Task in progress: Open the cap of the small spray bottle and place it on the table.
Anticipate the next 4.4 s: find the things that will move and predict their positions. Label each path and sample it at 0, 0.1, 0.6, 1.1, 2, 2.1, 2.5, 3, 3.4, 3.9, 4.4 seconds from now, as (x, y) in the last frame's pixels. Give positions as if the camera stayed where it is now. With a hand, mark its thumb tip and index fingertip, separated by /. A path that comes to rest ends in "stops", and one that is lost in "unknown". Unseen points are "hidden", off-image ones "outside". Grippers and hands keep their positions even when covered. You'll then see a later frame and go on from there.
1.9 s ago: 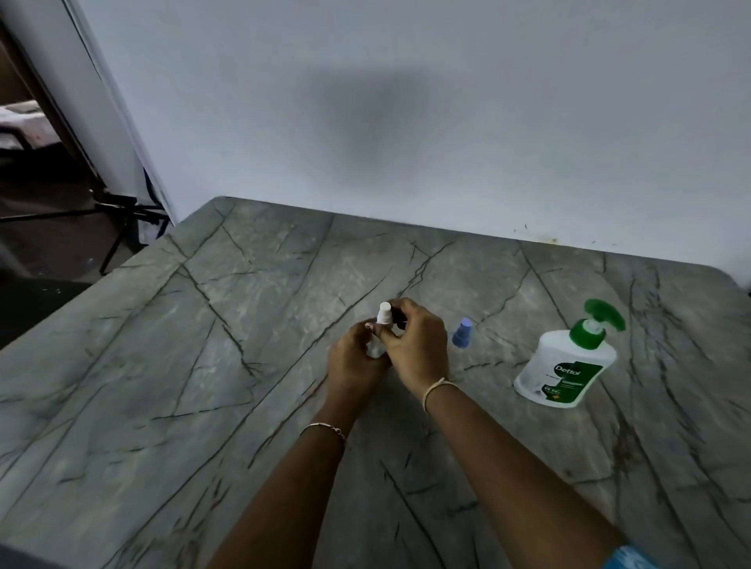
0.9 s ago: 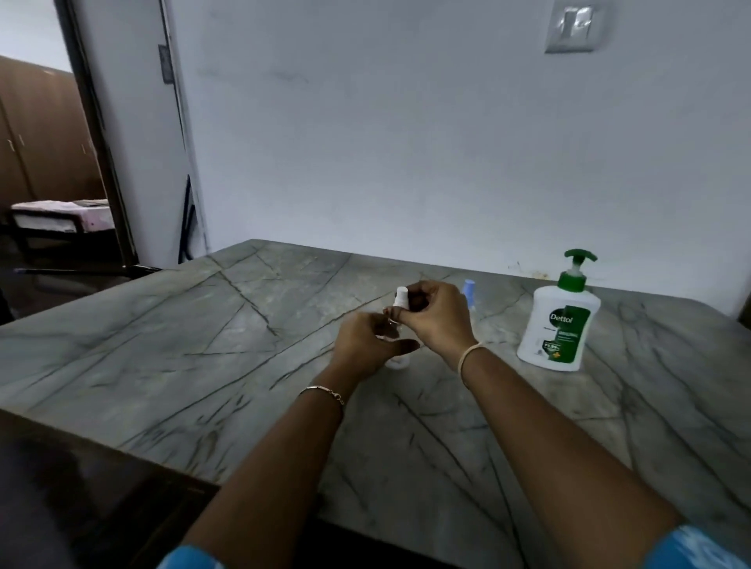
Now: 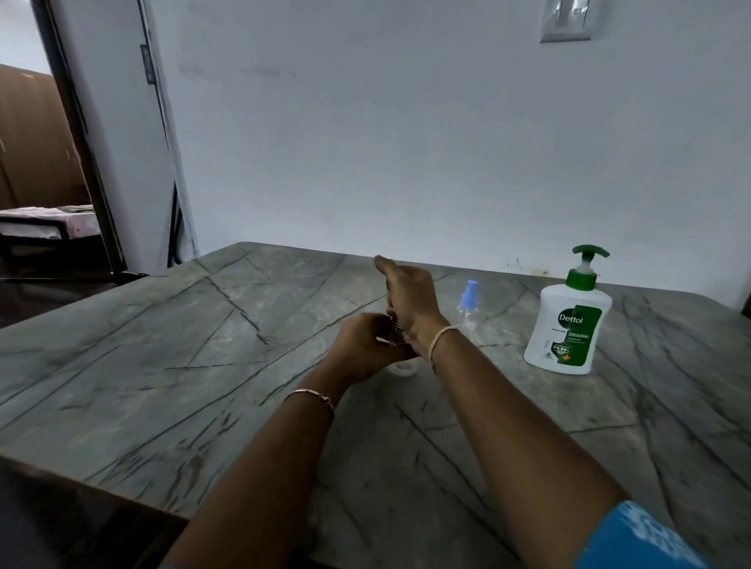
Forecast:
small clear plastic bottle: (402, 354) (402, 354) (401, 347) (399, 344) (397, 343) (399, 342) (402, 341) (403, 340) (402, 342) (403, 341) (411, 337)
white spray cap with dip tube: (403, 301) (403, 301) (404, 300) (403, 302) (400, 296) (403, 288) (490, 262) (497, 347) (491, 354) (491, 358) (488, 360)
left hand: (417, 349)/(408, 335) (418, 349)/(409, 337) (417, 355)/(406, 335) (418, 354)/(404, 333) (420, 357)/(405, 333) (420, 357)/(405, 331) (418, 364)/(403, 331) (419, 365)/(403, 331) (412, 367)/(401, 327) (414, 364)/(404, 330) (427, 362)/(415, 331)
right hand: (378, 257)/(389, 290) (379, 256)/(393, 288) (384, 308)/(404, 298) (391, 319)/(402, 296) (382, 308)/(394, 287) (385, 297)/(394, 281) (475, 254)/(482, 249) (485, 356)/(494, 343) (480, 356)/(488, 349) (477, 361)/(488, 345) (470, 366)/(496, 333)

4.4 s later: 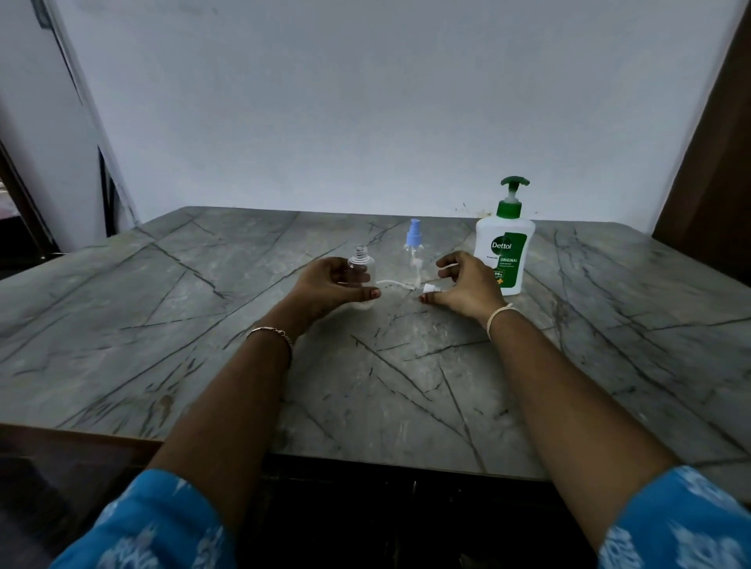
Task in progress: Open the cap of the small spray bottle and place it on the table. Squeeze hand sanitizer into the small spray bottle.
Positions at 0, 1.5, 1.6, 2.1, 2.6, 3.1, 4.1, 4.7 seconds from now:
small clear plastic bottle: (360, 275) (414, 294) (414, 295) (419, 294) stops
white and green Dettol pump bottle: (503, 251) (511, 263) (513, 269) (509, 286) (500, 295) (494, 294) stops
left hand: (376, 296)/(365, 271) (423, 311)/(415, 281) (422, 310)/(414, 281) (429, 310)/(418, 284) (430, 309)/(417, 280) (432, 290)/(418, 262) (430, 282)/(425, 270) (434, 285)/(425, 272)
right hand: (417, 297)/(439, 266) (495, 250)/(516, 223) (492, 240)/(527, 216) (473, 289)/(467, 194) (457, 297)/(436, 220) (445, 296)/(427, 236) (445, 296)/(429, 243) (448, 302)/(427, 236)

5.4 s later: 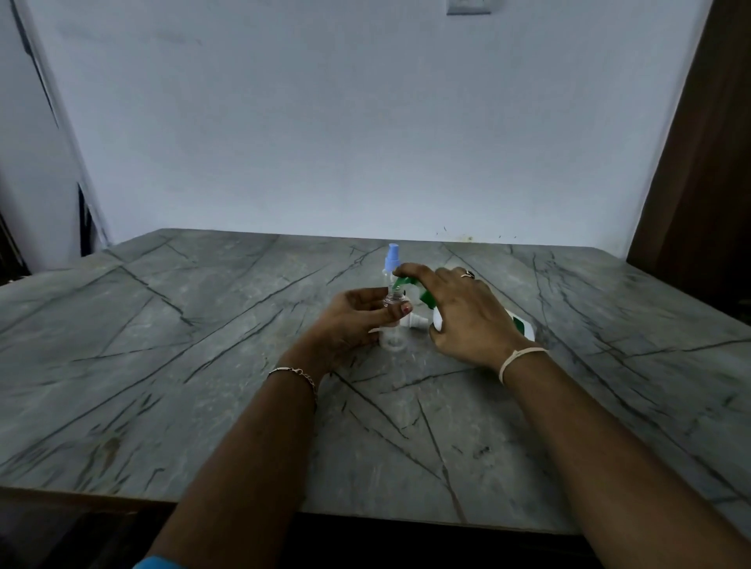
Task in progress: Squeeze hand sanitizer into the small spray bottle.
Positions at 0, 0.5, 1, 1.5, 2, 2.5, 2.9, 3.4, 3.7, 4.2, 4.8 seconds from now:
right hand: (428, 322)/(399, 263) (425, 320)/(401, 264) (417, 322)/(403, 267) (419, 320)/(404, 269) (414, 323)/(399, 268) (418, 320)/(400, 265) (417, 320)/(400, 265) (411, 319)/(400, 266) (424, 317)/(402, 265) stops

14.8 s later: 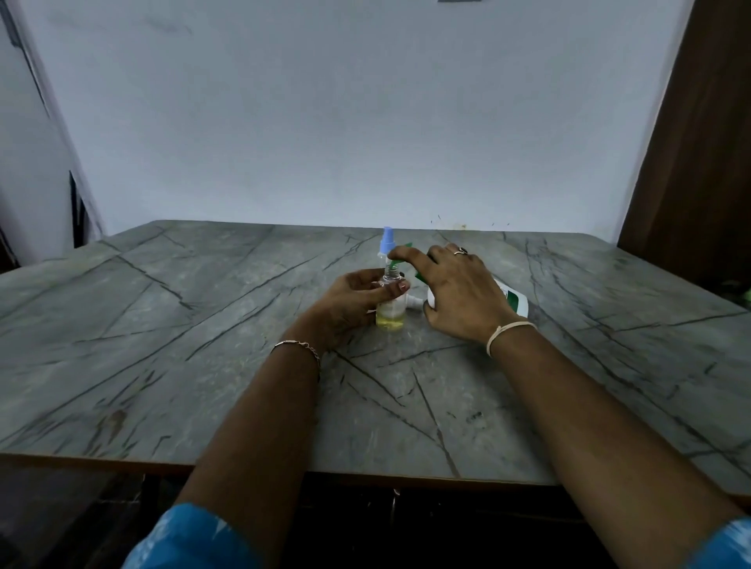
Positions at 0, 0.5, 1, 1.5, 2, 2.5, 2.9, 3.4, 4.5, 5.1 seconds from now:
left hand: (406, 286)/(404, 276) (406, 284)/(403, 276) (406, 283)/(403, 278) (407, 285)/(405, 276) (406, 285)/(405, 277) (407, 287)/(405, 279) (405, 286)/(405, 279) (407, 286)/(406, 278) (407, 287)/(404, 276) (413, 320)/(399, 273)

